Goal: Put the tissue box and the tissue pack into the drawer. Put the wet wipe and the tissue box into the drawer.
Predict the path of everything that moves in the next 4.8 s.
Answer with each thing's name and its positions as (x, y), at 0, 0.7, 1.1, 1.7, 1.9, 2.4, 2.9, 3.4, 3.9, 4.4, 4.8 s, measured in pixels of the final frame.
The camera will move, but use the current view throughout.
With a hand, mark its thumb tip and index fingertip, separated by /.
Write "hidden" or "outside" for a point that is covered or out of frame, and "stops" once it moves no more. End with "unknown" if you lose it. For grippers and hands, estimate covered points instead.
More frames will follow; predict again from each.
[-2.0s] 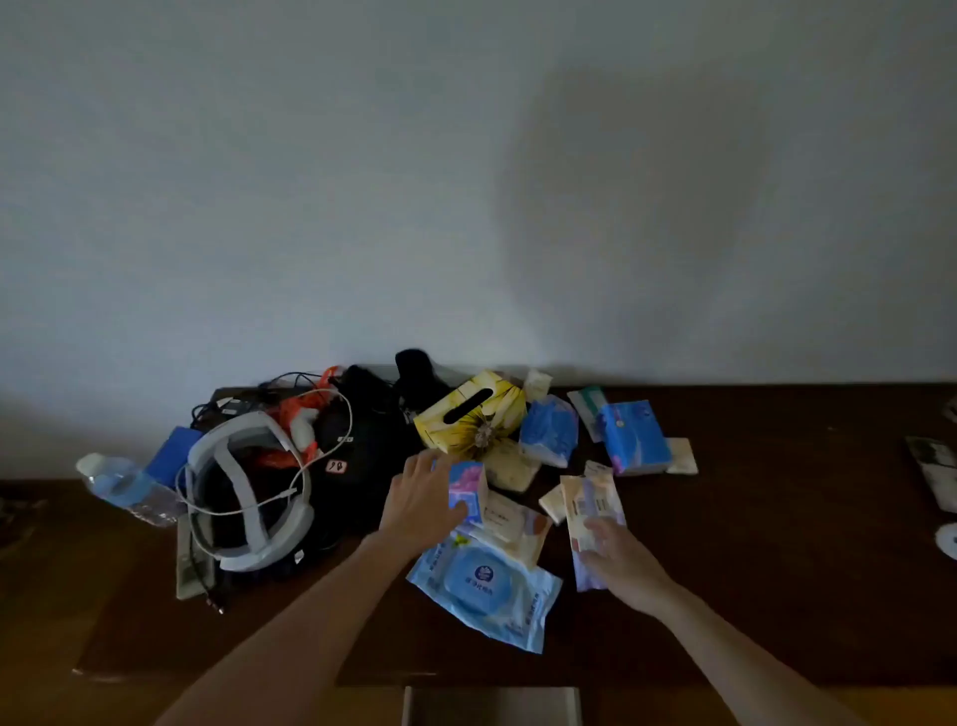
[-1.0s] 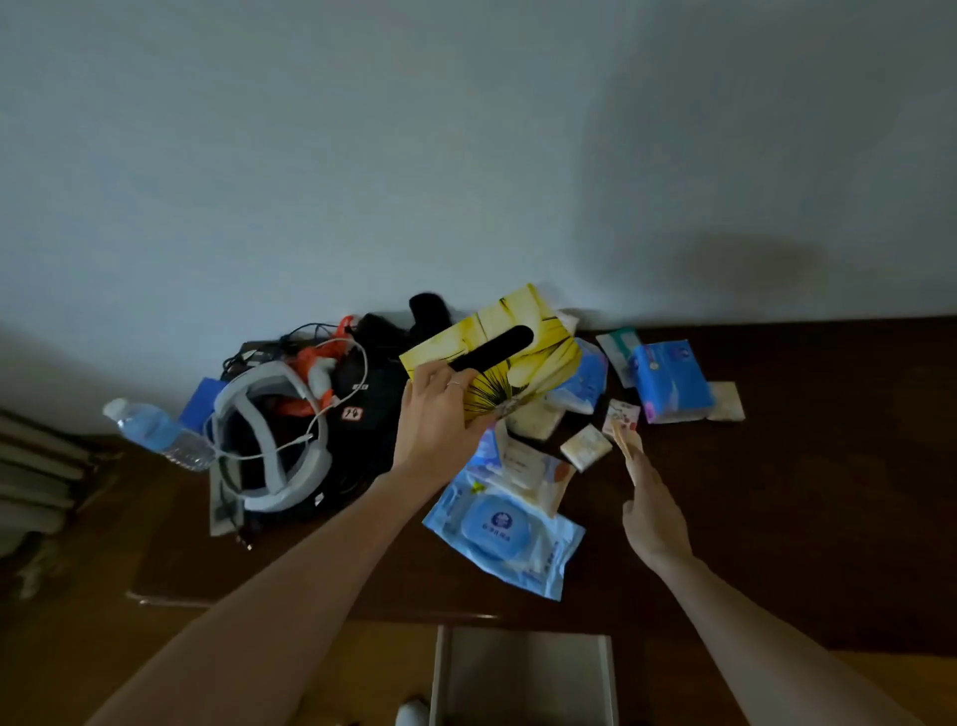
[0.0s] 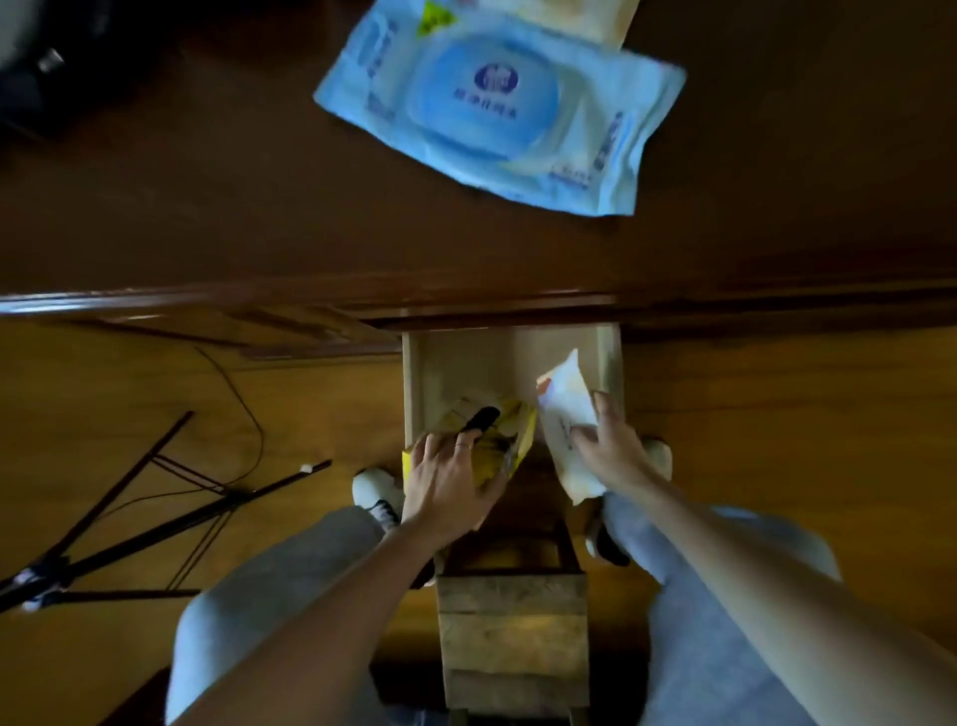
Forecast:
yellow tissue box: (478, 442) (473, 479) (451, 484) (451, 468) (456, 477) stops
flat beige tissue pack: (568, 427) (544, 422) (532, 431) (516, 408) (508, 415) (535, 376) (500, 424) (500, 459) stops
light blue wet wipes pack: (496, 102) (496, 102) (496, 102) (496, 102) (496, 102) (496, 102) (496, 102) (496, 102) (496, 102) (448, 193) (338, 187)
left hand: (506, 473)/(476, 427) (504, 463)/(475, 417) (468, 451)/(463, 430) (476, 448)/(455, 403) (470, 439)/(454, 403) (463, 437)/(453, 405) (461, 436)/(452, 405) (446, 405)/(444, 371) (438, 206)/(424, 123) (451, 305)/(408, 191) (385, 276)/(322, 158)
right hand: (572, 427)/(585, 394) (546, 408)/(541, 376) (531, 411)/(535, 380) (512, 423)/(520, 396) (515, 419)/(523, 380) (535, 397)/(548, 363) (505, 442)/(503, 399) (516, 390)/(505, 367) (559, 212)/(578, 107) (508, 95)/(510, 21) outside

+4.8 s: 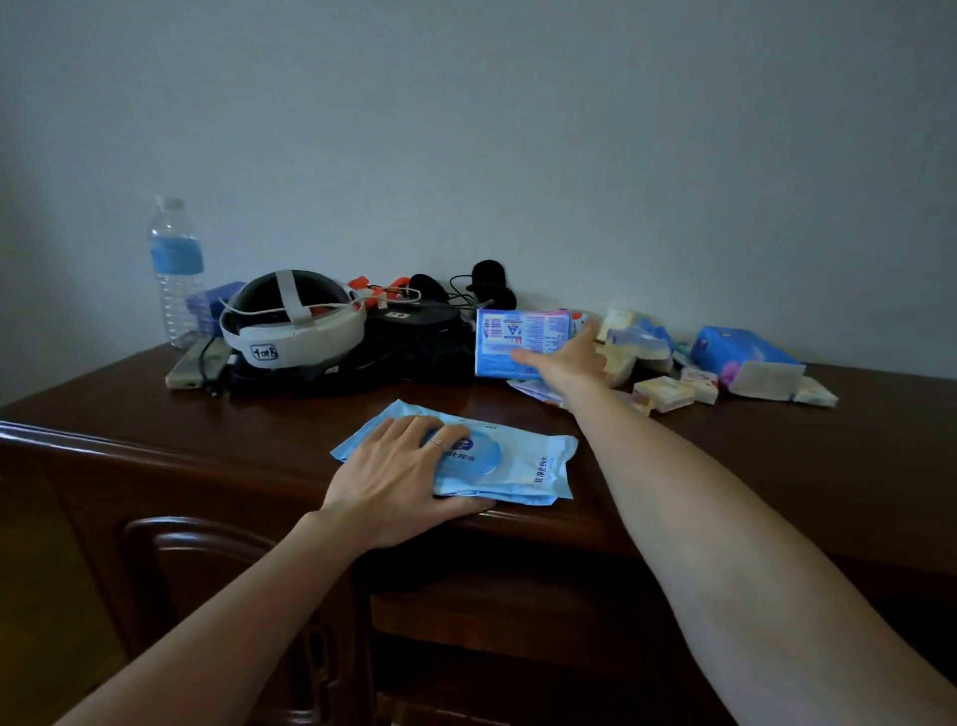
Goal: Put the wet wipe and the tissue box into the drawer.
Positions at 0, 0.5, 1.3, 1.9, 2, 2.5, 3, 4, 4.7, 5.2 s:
light blue wet wipes pack: (461, 454) (481, 509) outside outside outside outside outside stops
blue tissue box with pink flower: (522, 343) (570, 401) outside outside stops
left hand: (488, 496)/(464, 428) (474, 540)/(476, 465) outside outside outside outside outside outside outside/(513, 704) (570, 445)/(568, 406)
right hand: (510, 352)/(587, 327) (550, 445)/(616, 394) outside outside outside outside outside outside outside/(594, 717) (693, 471)/(706, 492)

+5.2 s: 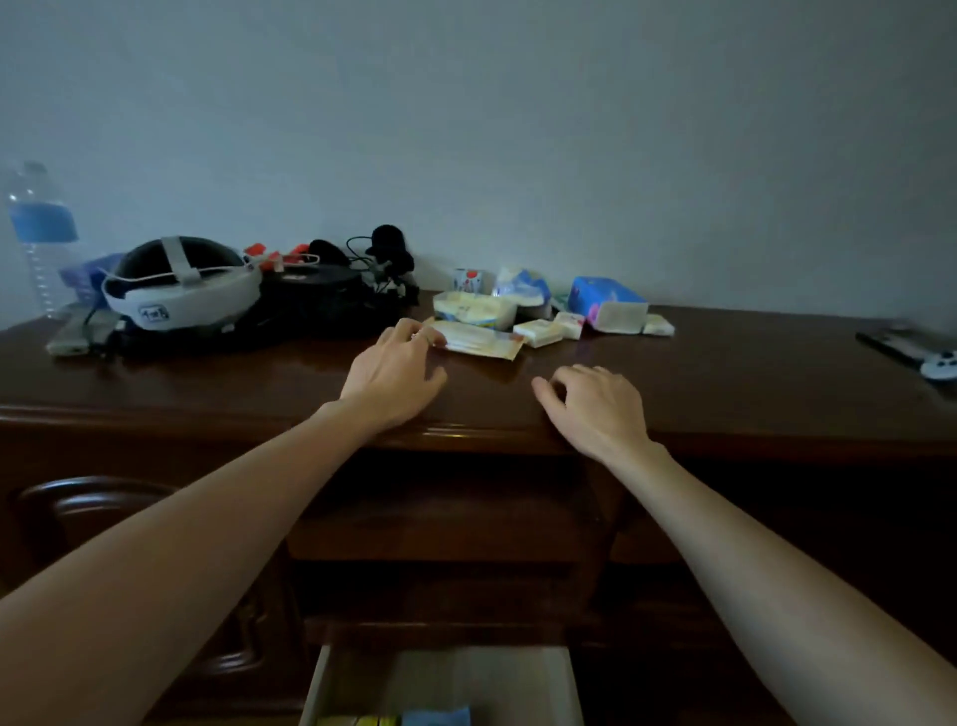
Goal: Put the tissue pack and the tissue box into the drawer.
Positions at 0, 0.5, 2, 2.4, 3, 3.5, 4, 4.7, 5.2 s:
flat beige tissue pack: (476, 340) (482, 337) outside outside outside outside outside outside outside
blue tissue box with pink flower: (607, 304) (607, 304) outside (511, 699) (525, 692) (531, 707) stops
left hand: (441, 368)/(440, 338) (474, 345)/(466, 319) outside/(398, 698) outside/(366, 725) outside outside outside/(331, 705) outside outside
right hand: (536, 379)/(552, 397) (567, 286)/(603, 256) outside (491, 719)/(538, 700) (484, 719)/(496, 674) outside/(462, 722) outside outside/(527, 683) outside

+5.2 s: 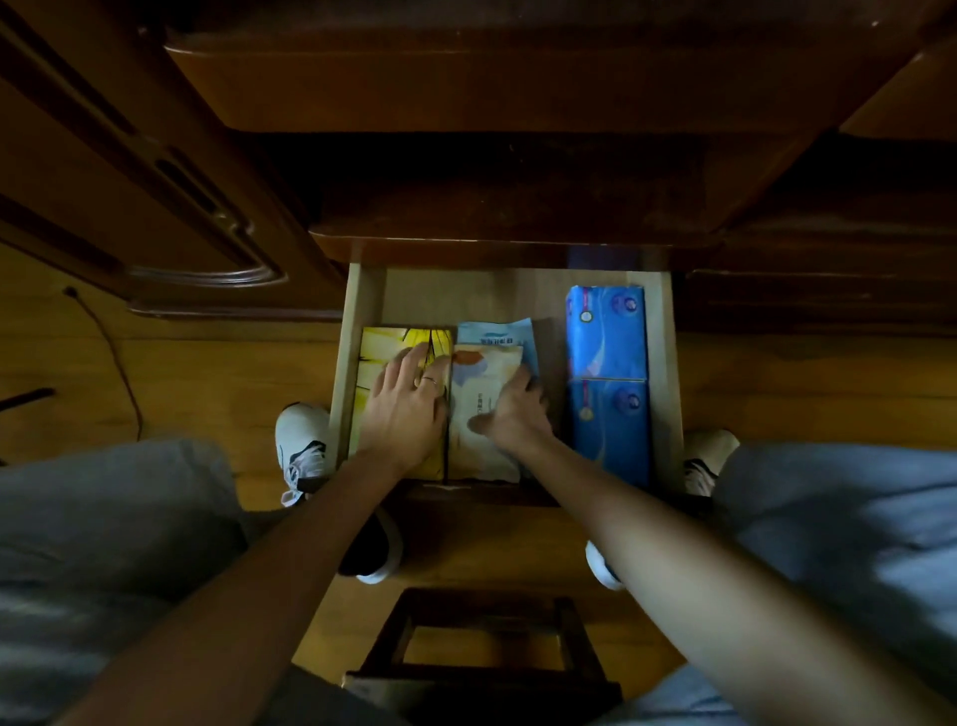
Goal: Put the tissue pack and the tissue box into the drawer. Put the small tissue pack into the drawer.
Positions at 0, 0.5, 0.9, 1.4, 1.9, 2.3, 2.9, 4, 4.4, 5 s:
small cream tissue pack: outside outside outside outside outside outside (560, 215) (467, 401) (464, 432) (516, 391)
small pink patterned tissue pack: outside outside outside outside outside outside (733, 207) (545, 444) (546, 451) (551, 456)
left hand: (441, 394)/(437, 353) (457, 398)/(441, 355) (441, 358)/(439, 310) unknown
right hand: (472, 424)/(525, 365) (476, 418)/(514, 399) (511, 375)/(519, 376) unknown

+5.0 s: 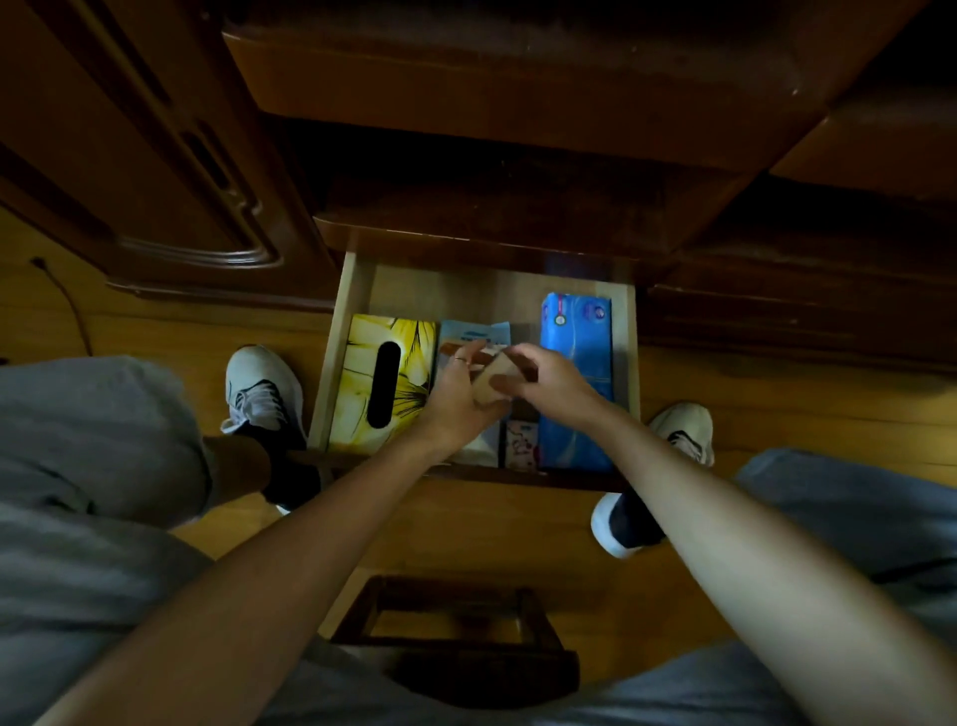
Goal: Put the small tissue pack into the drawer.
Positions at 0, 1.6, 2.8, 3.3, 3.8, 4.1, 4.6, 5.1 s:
small cream tissue pack: (496, 379) (521, 400) stops
left hand: (514, 403)/(486, 344) (483, 443)/(491, 420) (506, 442)/(507, 414) (484, 407)/(521, 395) outside outside outside outside
right hand: (492, 379)/(493, 358) (538, 391)/(528, 373) (525, 398)/(536, 387) (545, 364)/(542, 332) outside outside outside outside

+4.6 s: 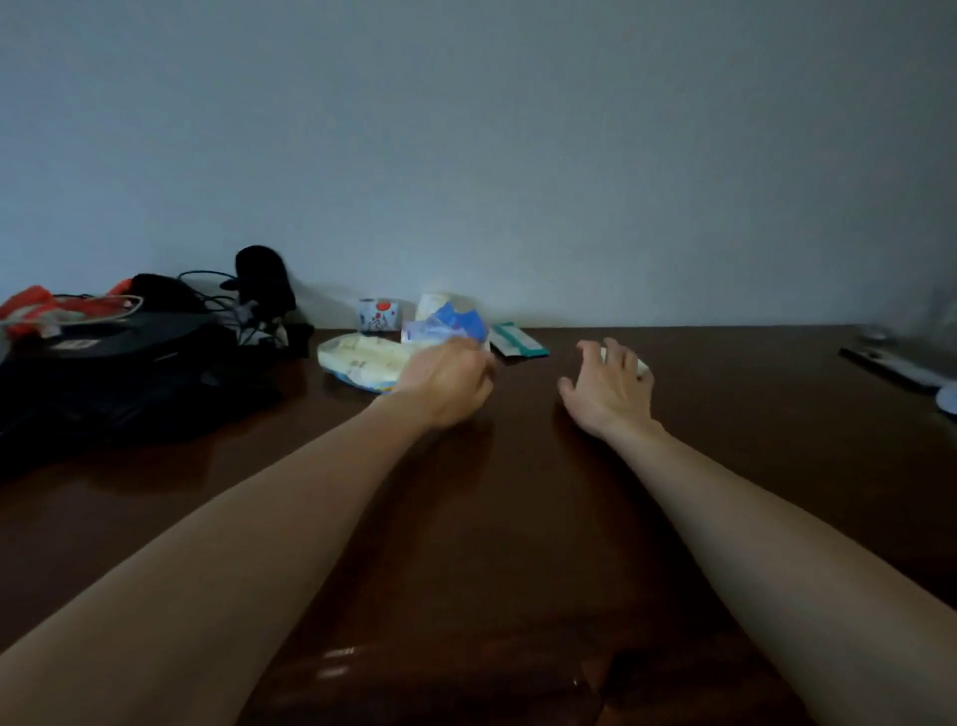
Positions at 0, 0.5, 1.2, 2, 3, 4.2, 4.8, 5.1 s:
small white tissue pack: (634, 364) (616, 434) (542, 716) outside outside outside outside outside
left hand: (482, 372)/(483, 369) (510, 367)/(501, 354) outside/(421, 656) outside outside outside outside outside
right hand: (561, 380)/(582, 345) (574, 376)/(567, 360) (519, 702)/(535, 581) outside outside outside outside outside

